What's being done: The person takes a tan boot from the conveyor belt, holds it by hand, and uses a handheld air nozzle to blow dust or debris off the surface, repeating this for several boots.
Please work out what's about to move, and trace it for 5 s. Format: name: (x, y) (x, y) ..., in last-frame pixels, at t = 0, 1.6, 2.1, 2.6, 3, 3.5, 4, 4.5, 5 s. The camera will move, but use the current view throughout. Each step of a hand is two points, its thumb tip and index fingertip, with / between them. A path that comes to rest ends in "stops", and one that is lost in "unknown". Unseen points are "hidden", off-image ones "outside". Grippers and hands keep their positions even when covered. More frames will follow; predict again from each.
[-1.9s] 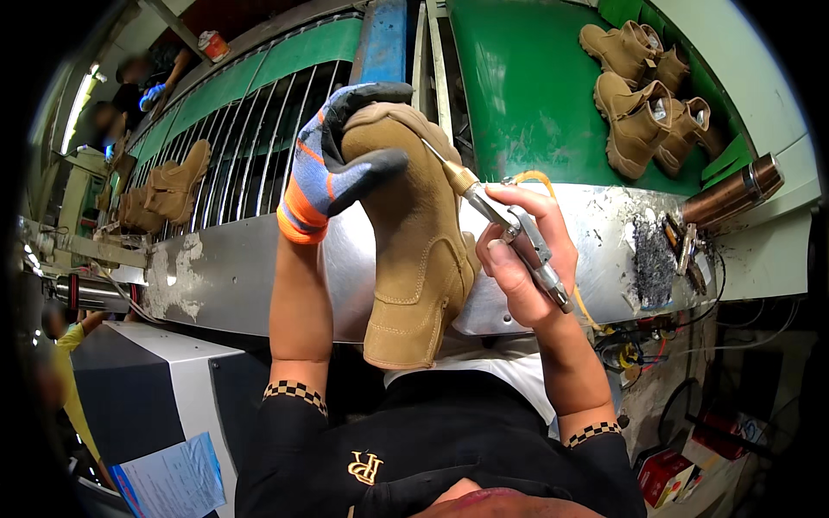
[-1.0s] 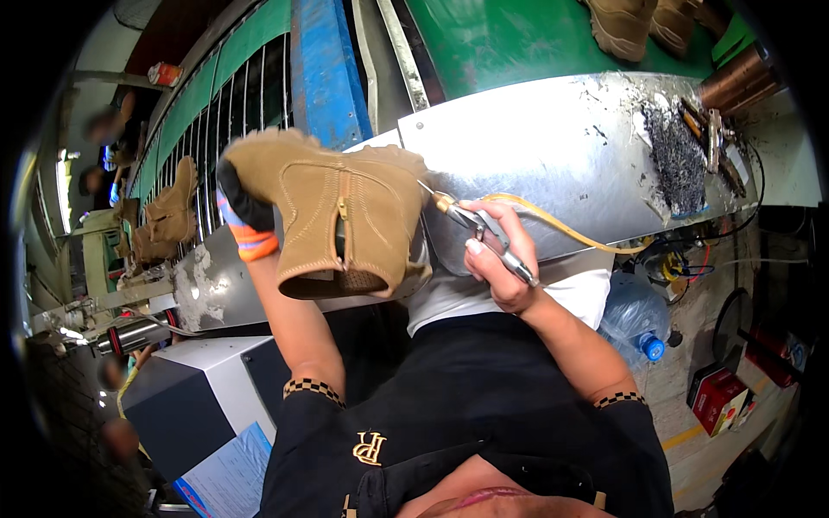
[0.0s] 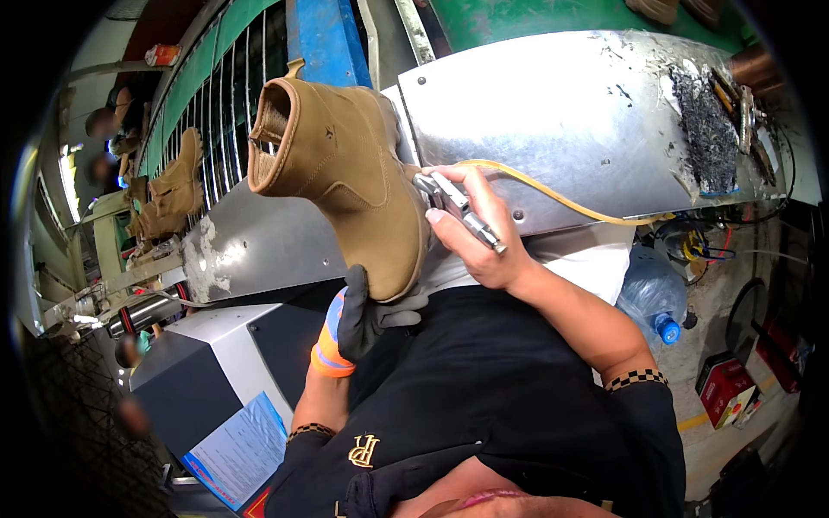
tan suede boot: (347, 181) (397, 191) (401, 200) outside outside stops
tan suede boot: (177, 185) (177, 185) (177, 185) (177, 185) (177, 185) (177, 185) (198, 158) (221, 181) (248, 215)
metal air nozzle with yellow hose: (456, 207) (623, 237) (701, 156) (702, 160) (703, 164) (710, 178) (716, 179) (706, 162) (702, 162)
left hand: (352, 263)/(404, 264) (406, 285)/(443, 241) (288, 220)/(293, 192) outside (435, 77)/(428, 44) (190, 166)/(169, 181) (174, 167)/(176, 179) (228, 232)/(223, 235) (236, 183)/(208, 159)
right hand: (438, 216)/(431, 179) (612, 256)/(616, 206) (699, 162)/(703, 132) (694, 160)/(699, 130) (694, 165)/(704, 134) (710, 164)/(719, 132) (714, 167)/(727, 140) (694, 160)/(708, 131) (691, 164)/(702, 129)

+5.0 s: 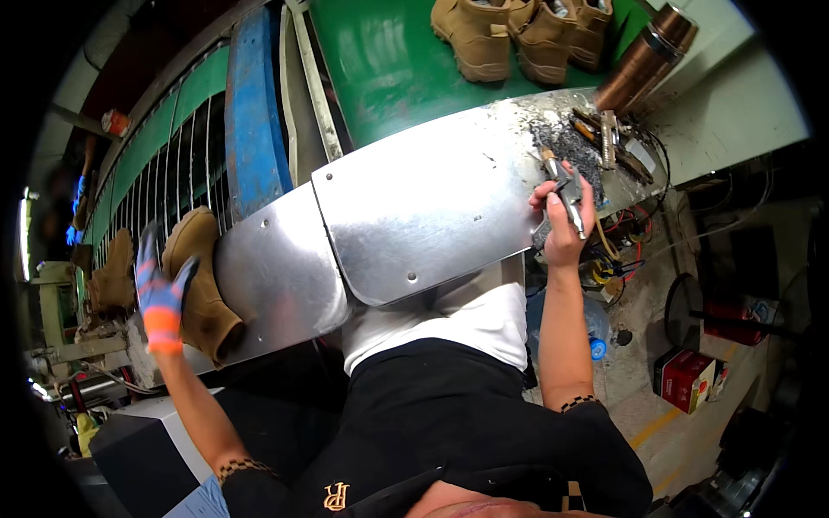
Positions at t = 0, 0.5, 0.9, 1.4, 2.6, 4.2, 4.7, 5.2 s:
tan suede boot: (201, 285) (190, 315) (226, 290) (239, 256) (268, 253) (285, 262) (301, 268) (302, 275)
metal air nozzle with yellow hose: (565, 192) (566, 199) (586, 238) (328, 236) (394, 270) (416, 303) (462, 280) (436, 309)
left hand: (181, 265)/(158, 239) (154, 298)/(109, 280) (195, 244)/(159, 185) (229, 209)/(194, 130) (166, 200)/(185, 177) (314, 313)/(371, 324) (372, 264)/(442, 290) (376, 239)/(432, 258)
right hand: (554, 196)/(562, 165) (554, 197)/(562, 166) (574, 238)/(584, 213) (327, 265)/(300, 200) (381, 283)/(374, 253) (397, 312)/(387, 282) (439, 296)/(438, 267) (426, 314)/(429, 274)

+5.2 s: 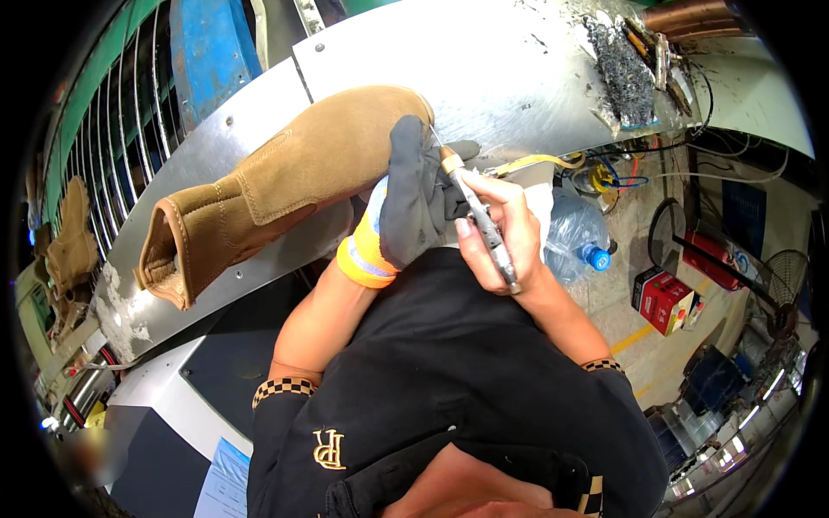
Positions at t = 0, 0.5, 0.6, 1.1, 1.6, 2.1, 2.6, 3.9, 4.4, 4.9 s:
tan suede boot: (285, 184) (292, 182) (292, 182) (291, 180) outside outside stops
tan suede boot: (71, 240) (71, 240) (71, 240) (71, 240) (71, 240) (71, 240) (71, 240) (153, 199) (178, 256) (167, 273)
metal air nozzle with yellow hose: (479, 218) (529, 181) (524, 143) (445, 61) (575, 98) (569, 92) (590, 105) (583, 100) (576, 94) (645, 147)
left hand: (395, 125)/(467, 151) (218, 354)/(245, 298) (114, 391)/(116, 320) (193, 223)/(181, 180) outside outside (149, 169)/(128, 163) (174, 256)/(165, 248) (206, 221)/(157, 208) (116, 229)/(39, 222)
right hand: (463, 223)/(473, 172) (501, 196)/(506, 149) (491, 159)/(506, 99) (419, 104)/(409, 36) (559, 102)/(568, 64) (552, 99)/(560, 60) (574, 96)/(581, 56) (581, 104)/(579, 57) (570, 104)/(568, 58) (639, 148)/(645, 116)

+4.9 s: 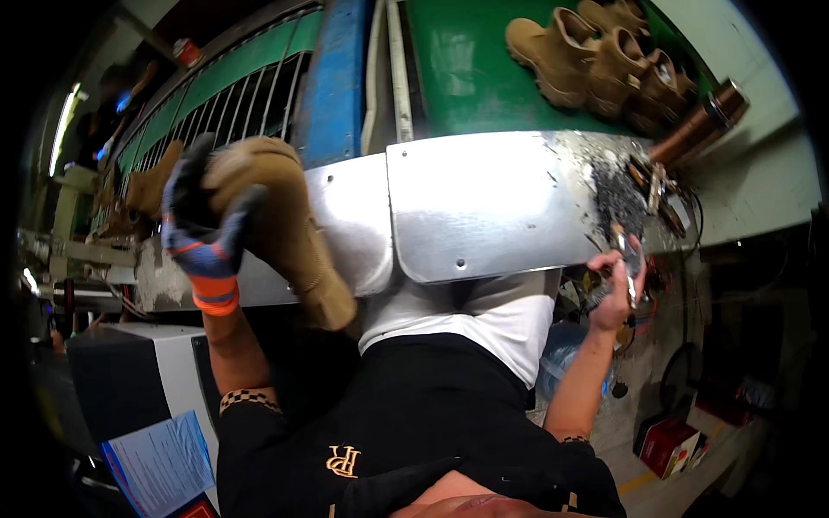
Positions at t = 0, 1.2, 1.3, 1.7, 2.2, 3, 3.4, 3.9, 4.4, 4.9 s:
tan suede boot: (275, 227) (340, 178) (341, 179) (334, 193) (307, 216) (328, 222) (343, 220) (347, 228) (347, 235) (354, 228)
metal air nozzle with yellow hose: (627, 263) (451, 211) (446, 226) (443, 260) (429, 251) (405, 255) (458, 276) (496, 283) (470, 312) (556, 249)
left hand: (253, 189)/(202, 144) (315, 95)/(322, 58) (307, 91)/(319, 60) (269, 95)/(296, 80) (221, 188)/(248, 183) (312, 292)/(353, 302) (363, 270)/(417, 296) (401, 242)/(469, 277) (417, 236)/(469, 268) (238, 267)/(246, 216)
right hand: (620, 263)/(630, 237) (429, 215)/(433, 171) (427, 233)/(431, 192) (427, 266)/(425, 230) (412, 251)/(410, 221) (387, 256)/(385, 225) (440, 280)/(426, 254) (473, 287)/(468, 262) (455, 314)/(466, 274) (549, 248)/(555, 218)

